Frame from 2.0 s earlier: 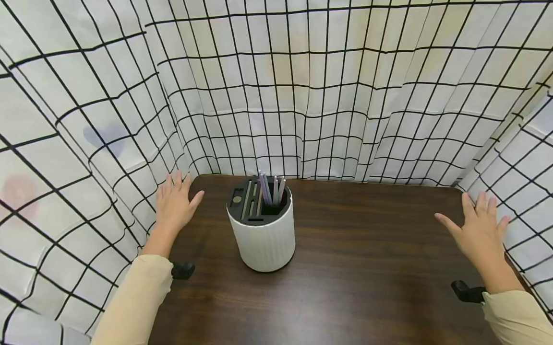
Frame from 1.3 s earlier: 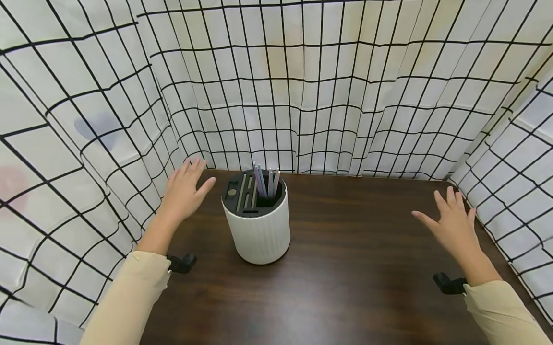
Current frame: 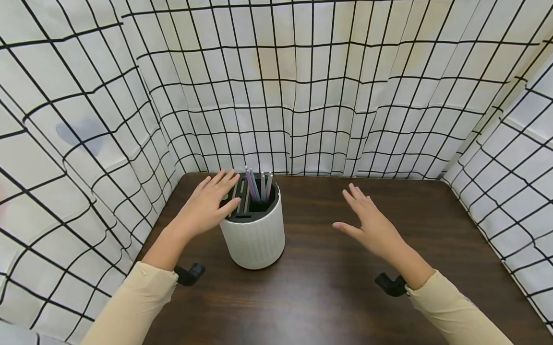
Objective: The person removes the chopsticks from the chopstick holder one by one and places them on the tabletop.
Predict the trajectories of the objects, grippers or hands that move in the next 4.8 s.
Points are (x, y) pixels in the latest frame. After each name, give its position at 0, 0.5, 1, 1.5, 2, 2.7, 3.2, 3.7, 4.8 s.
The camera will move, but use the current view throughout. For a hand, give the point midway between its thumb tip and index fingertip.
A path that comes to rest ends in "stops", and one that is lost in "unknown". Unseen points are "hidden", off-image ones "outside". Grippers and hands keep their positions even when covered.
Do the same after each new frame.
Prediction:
pink chopstick: (269, 186) (269, 186) (269, 186) (269, 186) (269, 188) (289, 168) (339, 160) (313, 229) (303, 253)
right hand: (328, 207) (305, 203) (283, 191) (265, 186) (258, 185) (292, 149) (352, 128) (304, 189) (293, 219)

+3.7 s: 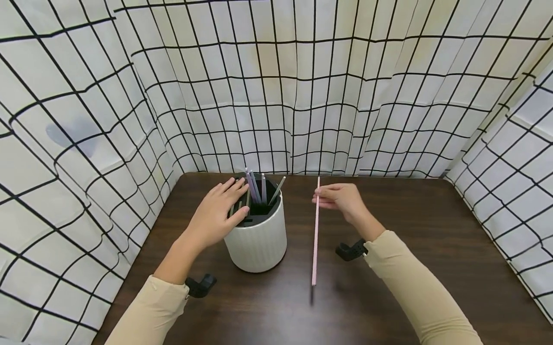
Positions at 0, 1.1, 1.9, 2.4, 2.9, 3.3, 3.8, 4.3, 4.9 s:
pink chopstick: (316, 232) (305, 255) stops
green chopstick: (277, 190) (277, 190) (277, 190) (277, 190) (277, 191) (278, 191) (279, 185) (291, 176) (341, 166)
right hand: (306, 190) (294, 220) (299, 209) (282, 185) (268, 185) (267, 186) (270, 179) (288, 164) (344, 142)

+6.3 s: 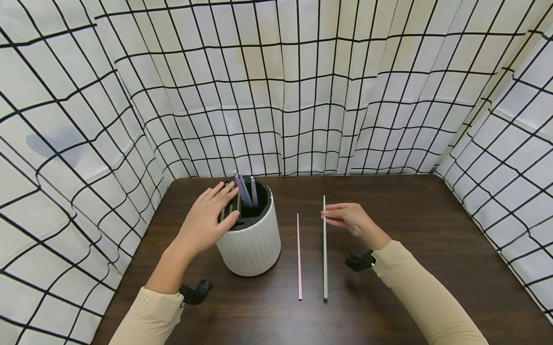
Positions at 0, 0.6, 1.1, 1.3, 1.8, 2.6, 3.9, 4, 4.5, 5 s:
green chopstick: (325, 247) (322, 254) (320, 257) (321, 257) (320, 255) (316, 255) stops
right hand: (314, 210) (310, 218) (307, 223) (306, 223) (307, 221) (308, 217) (253, 190) (249, 190) (243, 189) (246, 180)

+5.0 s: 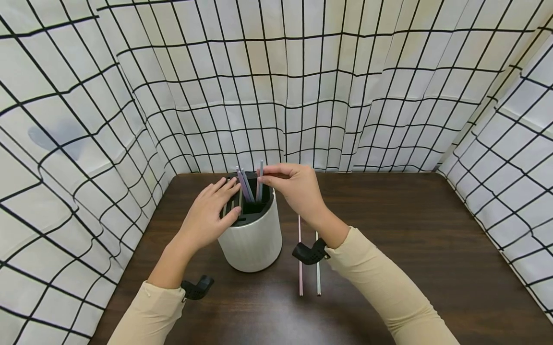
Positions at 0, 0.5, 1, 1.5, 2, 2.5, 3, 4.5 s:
blue chopstick: (260, 180) (276, 170) (307, 159) (339, 186) (345, 214) (338, 238) (335, 248) (335, 251)
right hand: (249, 176) (267, 158) (307, 140) (336, 156) (334, 185) (327, 204) (321, 216) (299, 193)

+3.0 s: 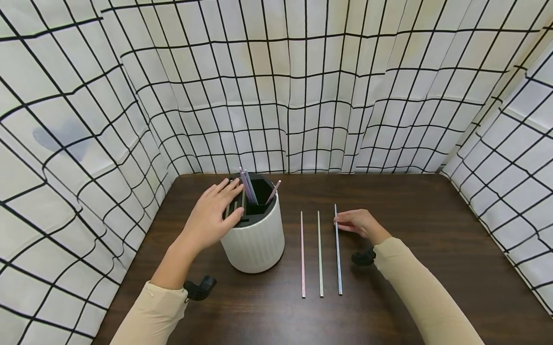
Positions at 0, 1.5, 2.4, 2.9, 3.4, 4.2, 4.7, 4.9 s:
pink chopstick: (273, 192) (273, 192) (270, 193) (271, 189) (284, 170) (352, 192) (358, 233) (357, 241)
right hand: (323, 217) (302, 194) (266, 187) (262, 182) (285, 151) (351, 150) (340, 193) (340, 202)

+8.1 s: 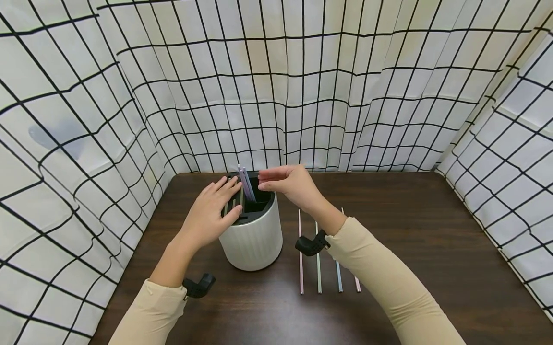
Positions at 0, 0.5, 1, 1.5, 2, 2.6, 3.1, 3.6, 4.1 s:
blue chopstick: (250, 184) (248, 183) (263, 169) (317, 129) (359, 160) (367, 218) (366, 237) (365, 247) (367, 248)
right hand: (249, 181) (238, 186) (253, 162) (312, 115) (353, 139) (354, 192) (351, 210) (346, 220) (349, 221)

